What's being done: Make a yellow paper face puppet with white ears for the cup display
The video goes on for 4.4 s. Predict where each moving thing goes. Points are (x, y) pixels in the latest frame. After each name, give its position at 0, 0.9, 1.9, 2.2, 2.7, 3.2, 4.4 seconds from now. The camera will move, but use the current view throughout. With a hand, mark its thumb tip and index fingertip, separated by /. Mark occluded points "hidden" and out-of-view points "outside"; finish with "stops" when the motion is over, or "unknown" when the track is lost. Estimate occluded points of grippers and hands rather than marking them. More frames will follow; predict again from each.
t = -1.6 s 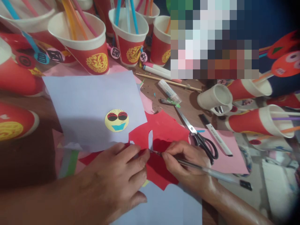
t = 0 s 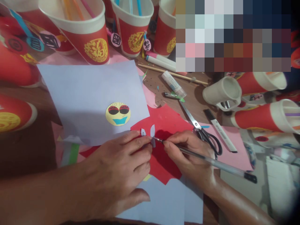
clear pen with black ends: (206, 159) (204, 156) (202, 155) (202, 156) (202, 156) (203, 154) (215, 163)
right hand: (166, 143)/(168, 146) (164, 139)/(166, 139) (164, 138)/(166, 138) (164, 139)/(166, 138) (164, 139)/(166, 138) (164, 137)/(167, 137) (169, 147)/(172, 146)

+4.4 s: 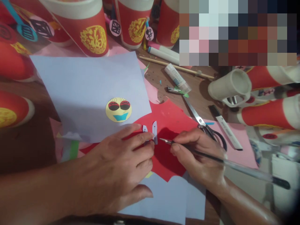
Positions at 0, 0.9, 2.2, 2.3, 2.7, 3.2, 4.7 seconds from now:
clear pen with black ends: (222, 161) (217, 171) (215, 164) (216, 164) (214, 163) (212, 161) (213, 154)
right hand: (172, 144)/(175, 143) (169, 149)/(173, 154) (169, 141)/(172, 144) (170, 141)/(172, 143) (169, 142)/(170, 143) (168, 137)/(170, 140) (169, 135)/(171, 133)

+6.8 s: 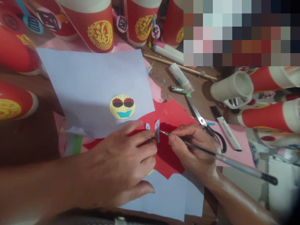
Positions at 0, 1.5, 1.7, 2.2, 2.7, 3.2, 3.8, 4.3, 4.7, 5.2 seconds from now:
clear pen with black ends: (217, 156) (219, 160) (218, 159) (214, 158) (223, 163) (218, 162) (214, 170) (206, 171) stops
left hand: (159, 186)/(148, 167) (156, 183)/(150, 166) (157, 183)/(147, 167) (157, 186)/(145, 170) (158, 185)/(149, 168) (159, 187)/(147, 170) (156, 188)/(148, 168) (154, 178)/(145, 167) (150, 171)/(148, 166) (153, 177)/(147, 165)
right hand: (170, 135)/(172, 138) (170, 139)/(174, 144) (169, 139)/(173, 144) (168, 136)/(170, 140) (170, 141)/(175, 148) (168, 140)/(172, 146) (172, 142)/(168, 131) (168, 140)/(163, 133) stops

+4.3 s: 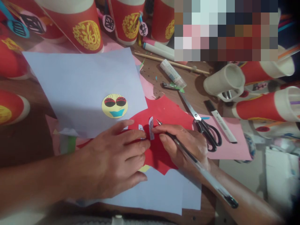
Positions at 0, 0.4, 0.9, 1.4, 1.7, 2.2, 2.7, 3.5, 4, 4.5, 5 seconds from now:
clear pen with black ends: (197, 164) (197, 163) (198, 162) (209, 157) (210, 157) (209, 157) (206, 156) (189, 135) (167, 128) (165, 121) (167, 126)
left hand: (147, 174)/(139, 164) (143, 167)/(141, 163) (146, 173)/(141, 162) (149, 174)/(142, 163) (148, 173)/(142, 163) (148, 174)/(144, 162) (147, 174)/(141, 162) (148, 175)/(141, 164) (149, 176)/(140, 165) (117, 144)/(134, 151) (102, 97)/(115, 118)
right hand: (161, 136)/(156, 130) (161, 136)/(156, 130) (161, 137)/(157, 129) (167, 141)/(168, 143) (167, 142)/(172, 147) (167, 142)/(172, 148) (164, 141)/(169, 146) (170, 122)/(168, 113) (156, 122)/(153, 110) (152, 115)/(149, 103) (152, 118)/(150, 105)

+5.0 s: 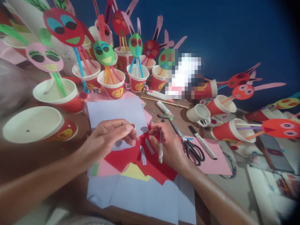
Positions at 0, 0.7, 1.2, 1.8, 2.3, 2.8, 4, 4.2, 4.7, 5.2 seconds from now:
clear pen with black ends: (162, 142) (161, 140) (161, 140) (149, 134) (149, 153) stops
white paper ear: (150, 146) (150, 146) (144, 144) (136, 141) (134, 141) (137, 144) (144, 134) (146, 132) (135, 144) hidden
left hand: (132, 127)/(135, 137) (136, 132)/(138, 136) (132, 130)/(135, 135) (136, 135)/(132, 144) (134, 137)/(128, 144) (133, 145)/(130, 152) (99, 149)/(109, 142) (96, 145)/(111, 140) (105, 140)/(115, 126) (120, 123)/(121, 125)
right hand: (152, 138)/(151, 130) (150, 135)/(151, 128) (148, 136)/(149, 129) (136, 124)/(141, 121) (169, 130)/(155, 120) (137, 140)/(139, 146) (143, 133)/(143, 137) (145, 131)/(144, 135) (135, 146)/(133, 149) (133, 150)/(130, 156)

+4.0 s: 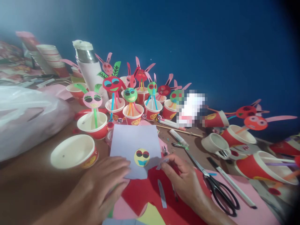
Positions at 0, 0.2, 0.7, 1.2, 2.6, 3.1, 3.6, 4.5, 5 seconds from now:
white paper ear: (162, 164) (163, 162) (152, 178) hidden (163, 161) (163, 161) (157, 160) (162, 164) (164, 160)
yellow paper face: (142, 157) (142, 157) (142, 157) (144, 156) (150, 182) (148, 177) (148, 179) (147, 182) (144, 175)
left hand: (123, 179)/(132, 172) (118, 174)/(131, 170) (127, 169)/(135, 154) (139, 150)/(140, 153) (151, 168)/(147, 168) (153, 162)/(152, 162) (154, 164)/(155, 158) (163, 175)/(156, 175) (158, 165)/(151, 171)
right hand: (164, 163)/(163, 168) (165, 161)/(164, 166) (157, 178)/(154, 182) (154, 184)/(151, 192) (163, 159)/(166, 167) (161, 160)/(165, 169) (160, 163)/(167, 170) (159, 166)/(164, 174) (163, 161)/(166, 166)

